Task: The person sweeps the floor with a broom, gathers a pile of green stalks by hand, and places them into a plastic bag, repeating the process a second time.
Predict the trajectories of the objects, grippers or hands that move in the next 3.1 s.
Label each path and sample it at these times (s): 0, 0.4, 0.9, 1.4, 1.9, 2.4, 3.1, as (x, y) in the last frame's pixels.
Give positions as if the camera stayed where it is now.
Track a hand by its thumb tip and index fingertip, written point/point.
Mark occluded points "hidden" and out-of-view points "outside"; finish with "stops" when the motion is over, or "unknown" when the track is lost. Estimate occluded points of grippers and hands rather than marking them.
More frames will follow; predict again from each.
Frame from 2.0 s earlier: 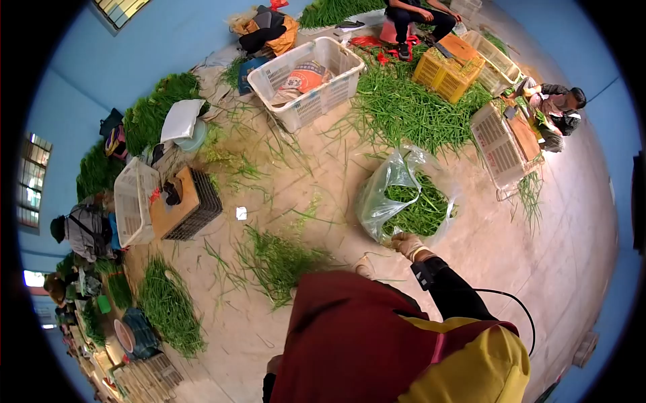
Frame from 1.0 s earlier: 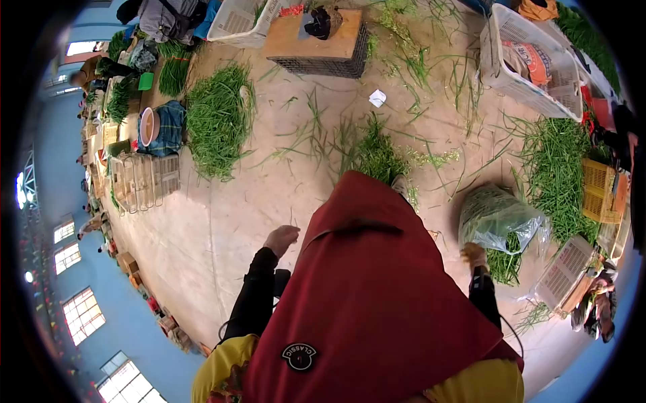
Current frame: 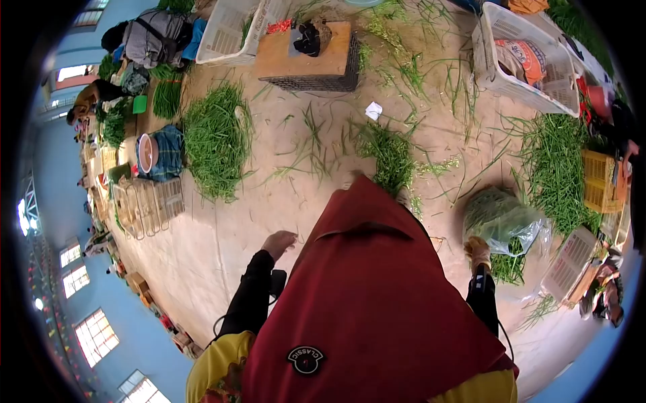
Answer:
left hand: (293, 236)/(295, 234) (247, 200)/(251, 200) (259, 147)/(264, 146) (303, 136)/(301, 137) (284, 42)/(289, 57) (368, 244)/(372, 250) (328, 309)/(335, 309)
right hand: (471, 237)/(470, 234) (417, 231)/(416, 230) (449, 215)/(446, 214) (511, 95)/(511, 98) (410, 21)/(414, 26) (347, 51)/(352, 52) (270, 179)/(276, 175)

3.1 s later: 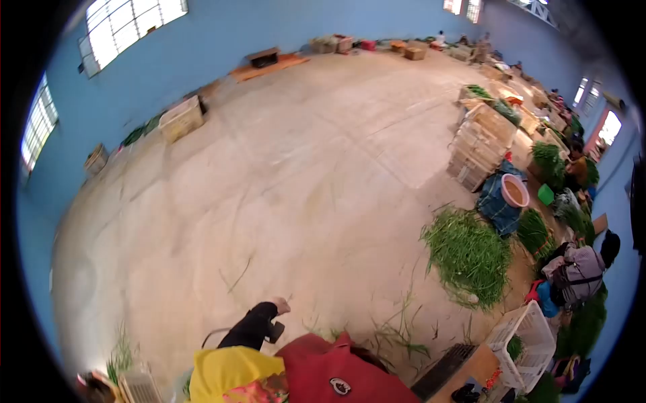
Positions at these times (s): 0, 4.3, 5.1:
left hand: (291, 307)/(285, 307) (313, 38)/(312, 39) (315, 40)/(314, 41)
right hand: (420, 356)/(418, 359) (348, 46)/(349, 48) (347, 32)/(347, 34)

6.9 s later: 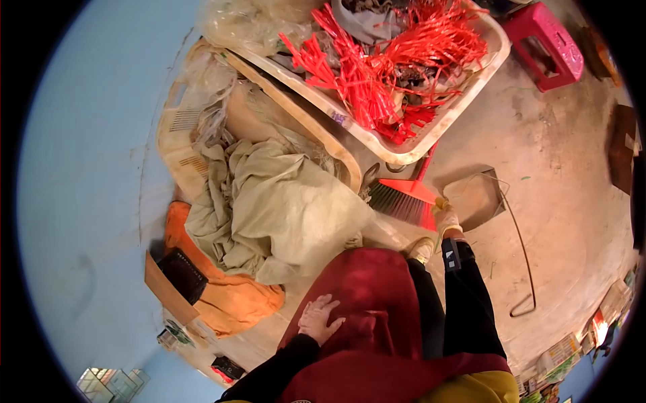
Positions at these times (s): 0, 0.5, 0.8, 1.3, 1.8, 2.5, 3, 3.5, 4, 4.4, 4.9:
red broom with wooden handle: (422, 173) (407, 197) (403, 199) (431, 189) (528, 225) outside outside outside outside outside outside
left hand: (342, 318)/(336, 299) (333, 301)/(331, 287) (335, 300)/(334, 286) (342, 316)/(341, 304) (333, 350)/(328, 333) outside outside/(425, 401) outside outside outside outside
right hand: (432, 206)/(434, 200) (411, 179)/(424, 169) (398, 184)/(400, 180) (415, 206)/(418, 206) (459, 288)/(467, 284) outside outside outside outside outside outside

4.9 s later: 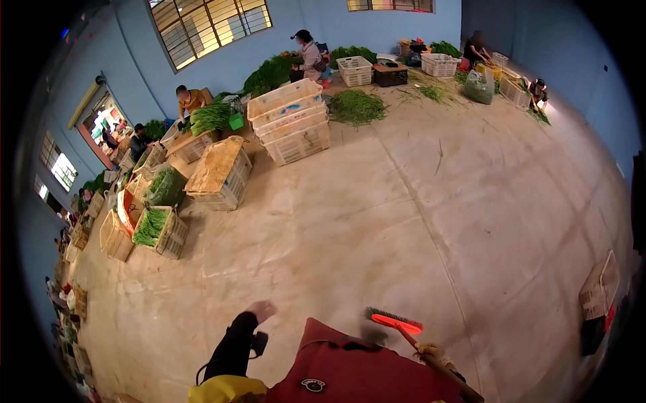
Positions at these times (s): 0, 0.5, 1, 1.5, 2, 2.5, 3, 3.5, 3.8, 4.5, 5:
red broom with wooden handle: (414, 343) (449, 207) (450, 148) (442, 112) (444, 87) (436, 67) (437, 62) (424, 48) (417, 46) (405, 52) (417, 46)
left hand: (274, 308)/(272, 309) (293, 232)/(289, 236) (353, 142)/(349, 146) (355, 115)/(352, 119) (379, 82)/(378, 84) (374, 83)/(372, 85) (393, 57)/(393, 58) (386, 63)/(385, 64) (389, 43)/(389, 44) (396, 45)/(397, 48) (391, 50)/(392, 52)
right hand: (422, 345)/(419, 343) (448, 225)/(448, 224) (454, 159)/(454, 159) (449, 121)/(449, 122) (447, 91)/(448, 92) (439, 71)/(441, 74) (439, 64)/(439, 65) (427, 50)/(429, 52) (420, 48)/(422, 50) (409, 53)/(410, 54) (425, 41)/(425, 43)

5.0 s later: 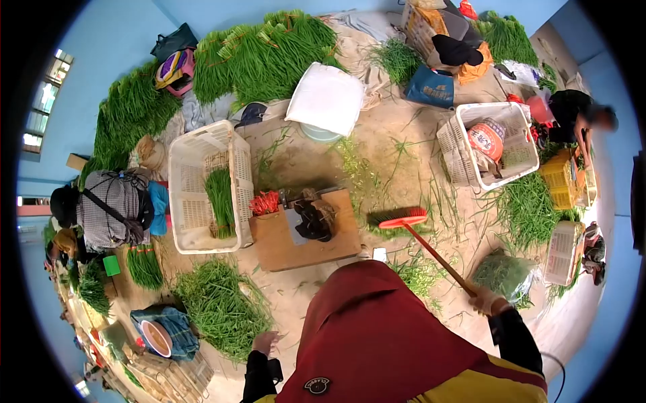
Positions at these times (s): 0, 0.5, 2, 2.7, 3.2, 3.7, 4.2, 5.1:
red broom with wooden handle: (434, 254) (428, 147) (375, 169) (338, 204) (295, 175) (417, 211) (367, 175) (397, 227)
left hand: (273, 332)/(277, 332) (266, 337)/(268, 339) (258, 349)/(262, 350) (266, 342)/(271, 341) (272, 361)/(277, 361) (267, 345)/(272, 344) (263, 335)/(267, 334) (275, 331)/(279, 331)
right hand: (471, 298)/(469, 281) (442, 187)/(443, 175) (399, 209)/(402, 205) (391, 250)/(387, 225) (350, 181)/(340, 176) (467, 224)/(466, 219) (412, 226)/(411, 215) (441, 271)/(438, 258)

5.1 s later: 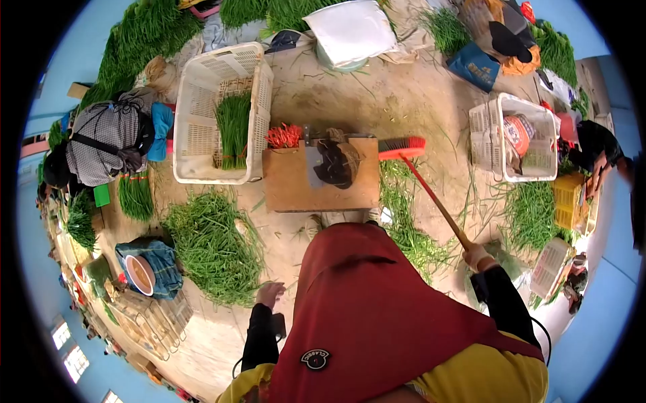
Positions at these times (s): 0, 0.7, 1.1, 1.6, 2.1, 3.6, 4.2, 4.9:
red broom with wooden handle: (429, 191) (455, 217) (412, 277) (422, 330) (464, 304) (429, 359) (407, 352) (303, 360)
small pile of green stalk scraps: (411, 227) (411, 227) (411, 227) (411, 227) (411, 227) (411, 227) (411, 227) (298, 348)
left hand: (278, 282)/(282, 282) (296, 280)/(297, 278) (264, 322)/(263, 319) (268, 327)/(270, 324) (318, 355)/(316, 351) (397, 388)/(410, 377) (398, 379)/(391, 378) (297, 393)/(294, 392)
right hand: (463, 247)/(462, 234) (464, 275)/(464, 261) (420, 321)/(420, 310) (421, 370)/(428, 356) (447, 325)/(446, 325) (417, 368)/(417, 367) (396, 341)/(395, 339) (291, 356)/(292, 341)

